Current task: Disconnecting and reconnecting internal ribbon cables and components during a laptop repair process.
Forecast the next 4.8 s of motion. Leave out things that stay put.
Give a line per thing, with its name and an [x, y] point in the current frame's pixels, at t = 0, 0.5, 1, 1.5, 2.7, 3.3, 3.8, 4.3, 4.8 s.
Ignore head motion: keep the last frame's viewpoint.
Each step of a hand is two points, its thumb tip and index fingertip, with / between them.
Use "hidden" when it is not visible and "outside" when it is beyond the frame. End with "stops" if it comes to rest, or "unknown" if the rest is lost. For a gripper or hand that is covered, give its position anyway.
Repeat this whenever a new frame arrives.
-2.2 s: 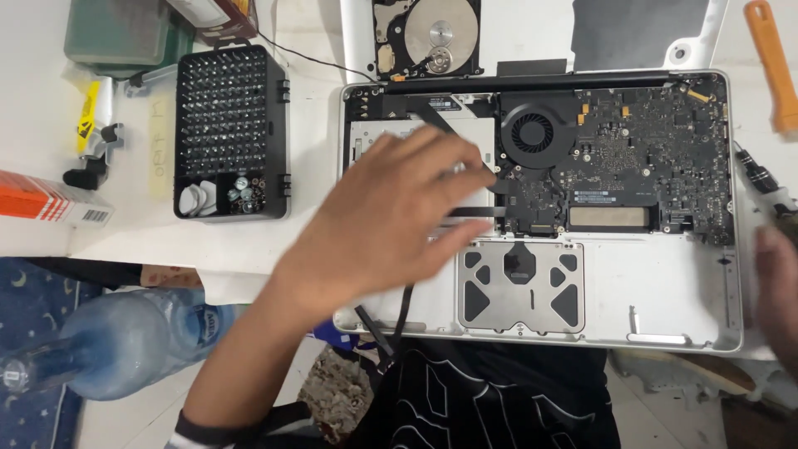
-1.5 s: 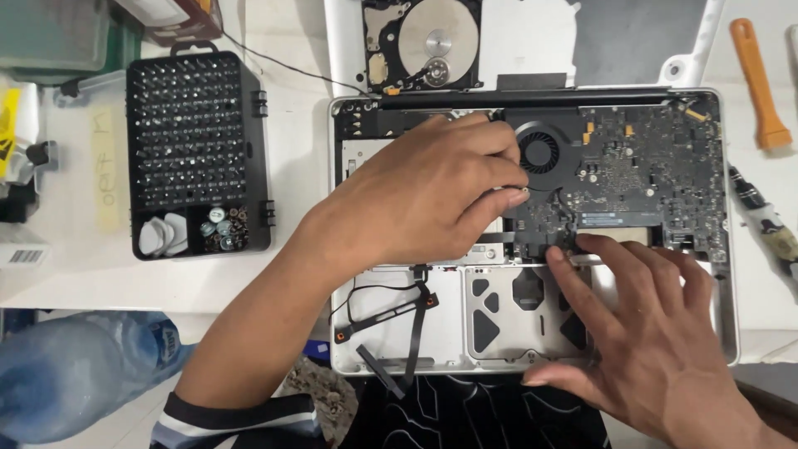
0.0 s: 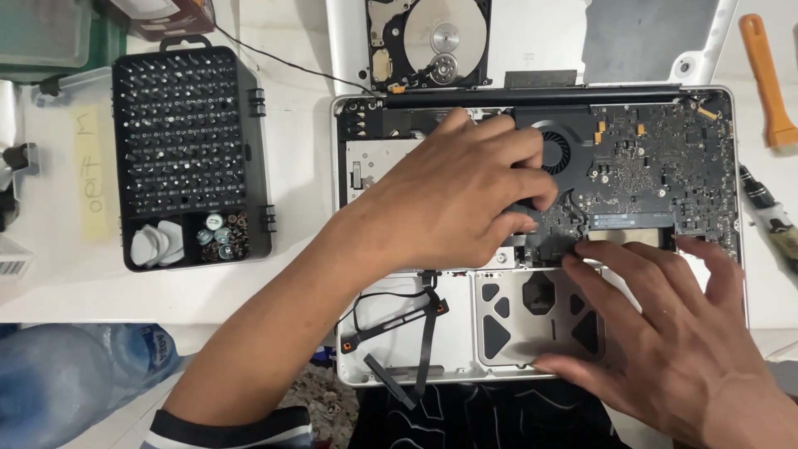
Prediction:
left hand: [530, 232]/[541, 212] [513, 228]/[510, 211] [516, 226]/[525, 213] [520, 224]/[524, 215] [537, 228]/[545, 230] [530, 211]/[545, 223] [532, 215]/[538, 227] [534, 232]/[540, 225] [544, 239]/[539, 227]
right hand: [532, 366]/[573, 263] [552, 322]/[565, 212] [534, 312]/[532, 205] [530, 301]/[534, 204] [595, 234]/[607, 139] [645, 243]/[641, 145] [649, 231]/[643, 142] [645, 218]/[638, 146] [634, 220]/[626, 149]

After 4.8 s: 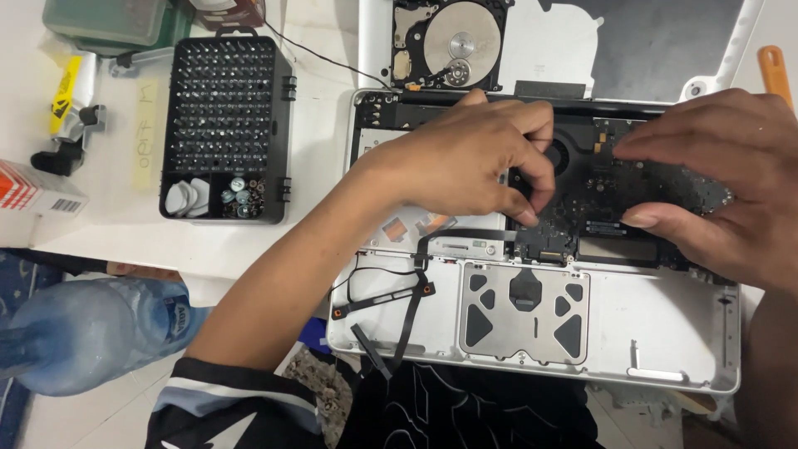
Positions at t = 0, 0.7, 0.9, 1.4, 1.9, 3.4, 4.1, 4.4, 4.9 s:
left hand: [536, 231]/[532, 219] [530, 221]/[523, 218] [529, 226]/[522, 220] [540, 219]/[519, 200] [515, 236]/[524, 238] [539, 230]/[541, 221] [544, 223]/[539, 216] [551, 225]/[543, 218] [543, 252]/[553, 219]
right hand: [623, 219]/[622, 152] [614, 209]/[615, 147] [612, 210]/[613, 146] [573, 233]/[580, 193] [546, 272]/[560, 231] [764, 162]/[744, 117] [712, 126]/[723, 153] [715, 116]/[729, 160] [723, 114]/[726, 153]

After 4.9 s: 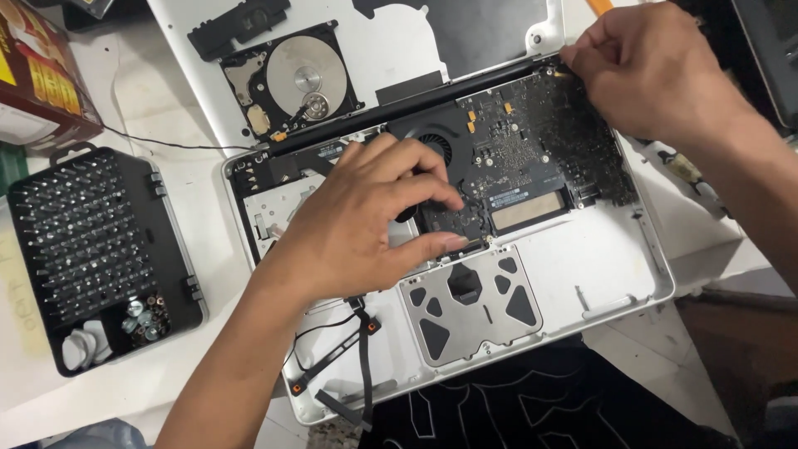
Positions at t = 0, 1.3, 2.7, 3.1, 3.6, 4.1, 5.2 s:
left hand: [458, 247]/[459, 209] [564, 163]/[534, 73] [566, 155]/[533, 69] [576, 153]/[540, 67] [579, 154]/[539, 66] [567, 159]/[548, 61] [578, 134]/[550, 74]
right hand: [569, 50]/[585, 83] [588, 61]/[571, 56] [596, 56]/[570, 55] [608, 46]/[577, 54] [604, 46]/[574, 48] [601, 60]/[597, 56] [563, 58]/[607, 85]

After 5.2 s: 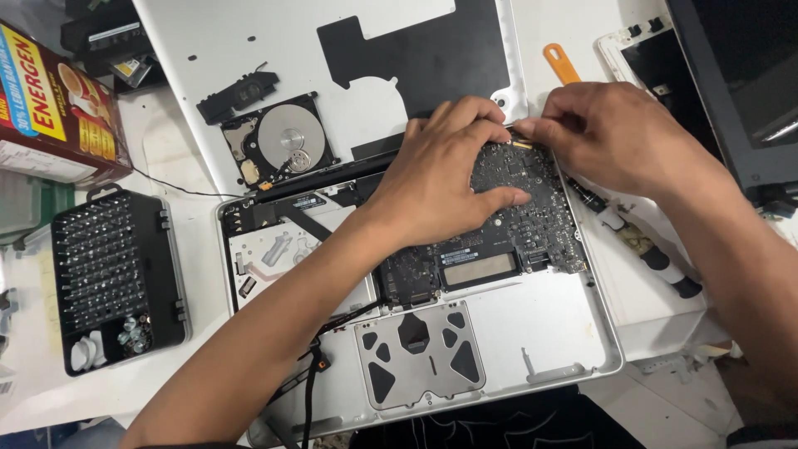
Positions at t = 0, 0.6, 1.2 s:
left hand: [527, 198]/[508, 139] [527, 197]/[516, 129] [516, 179]/[519, 126]
right hand: [523, 125]/[567, 151] [543, 108]/[593, 147] [553, 125]/[548, 119]

